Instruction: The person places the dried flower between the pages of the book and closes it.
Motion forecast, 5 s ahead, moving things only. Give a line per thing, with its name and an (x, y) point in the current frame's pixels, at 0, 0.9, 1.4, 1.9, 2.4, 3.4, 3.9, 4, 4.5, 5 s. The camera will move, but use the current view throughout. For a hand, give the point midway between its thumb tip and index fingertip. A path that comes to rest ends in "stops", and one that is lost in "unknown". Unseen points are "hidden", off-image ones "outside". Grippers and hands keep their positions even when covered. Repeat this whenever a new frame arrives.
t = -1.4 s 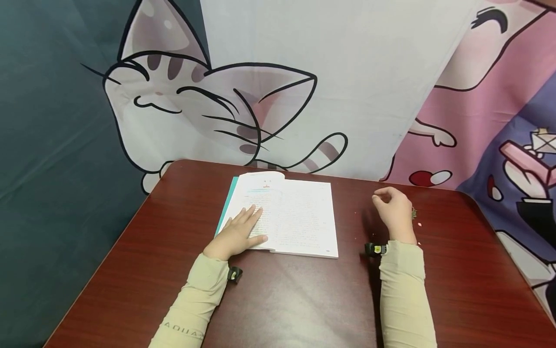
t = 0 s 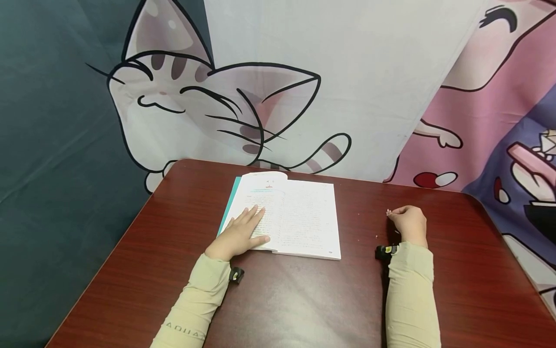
small pink dried flower: (389, 213) (389, 209) (372, 199) (355, 194) (338, 192) (298, 212) (296, 217) stops
right hand: (391, 217) (391, 214) (375, 201) (357, 195) (340, 194) (301, 214) (299, 217) (299, 216) (316, 205) (335, 203)

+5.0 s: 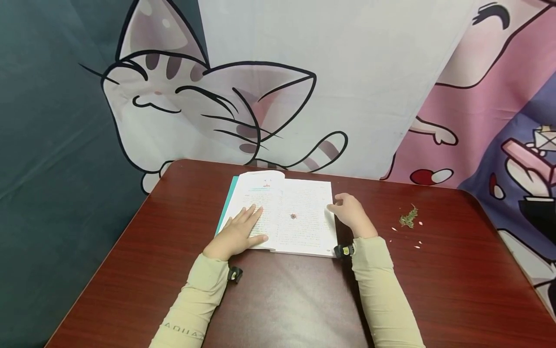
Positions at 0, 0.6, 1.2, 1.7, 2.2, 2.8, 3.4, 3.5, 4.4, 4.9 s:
right hand: (333, 202) (331, 202) (334, 190) (316, 194) (288, 205) (278, 210) (274, 213) (273, 213) (278, 214) (298, 200)

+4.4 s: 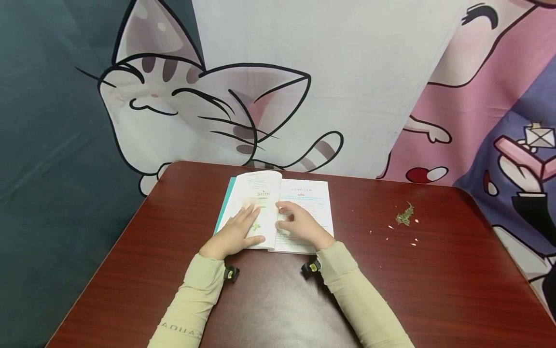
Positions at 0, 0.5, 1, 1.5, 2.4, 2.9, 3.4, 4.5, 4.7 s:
green dried leaf sprig: (405, 216) (405, 216) (405, 216) (404, 216) (403, 216) (404, 216) (401, 214) (373, 197) (369, 195)
right hand: (275, 213) (294, 200) (335, 198) (382, 206) (412, 226) (410, 226) (408, 221) (378, 200) (374, 196)

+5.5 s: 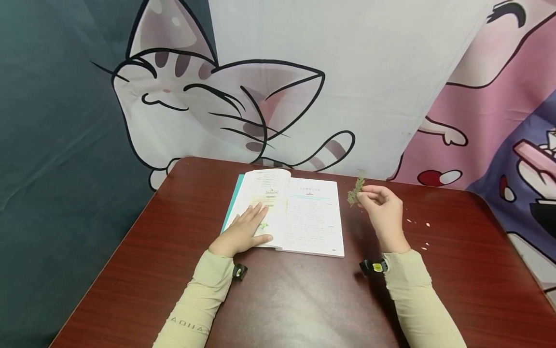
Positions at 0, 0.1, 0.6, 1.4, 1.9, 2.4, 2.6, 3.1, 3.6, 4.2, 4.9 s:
green dried leaf sprig: (355, 193) (350, 192) (323, 190) (296, 204) (293, 208) (295, 208) (295, 208) (295, 208) (295, 208) (295, 208) hidden
right hand: (361, 191) (355, 191) (327, 193) (300, 204) (297, 209) (303, 207) (300, 212) (276, 231) (277, 228) (277, 225) (283, 203)

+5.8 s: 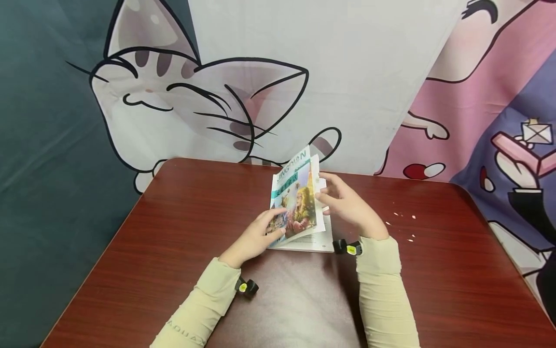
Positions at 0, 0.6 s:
left hand: (285, 220) (290, 235)
right hand: (317, 185) (321, 209)

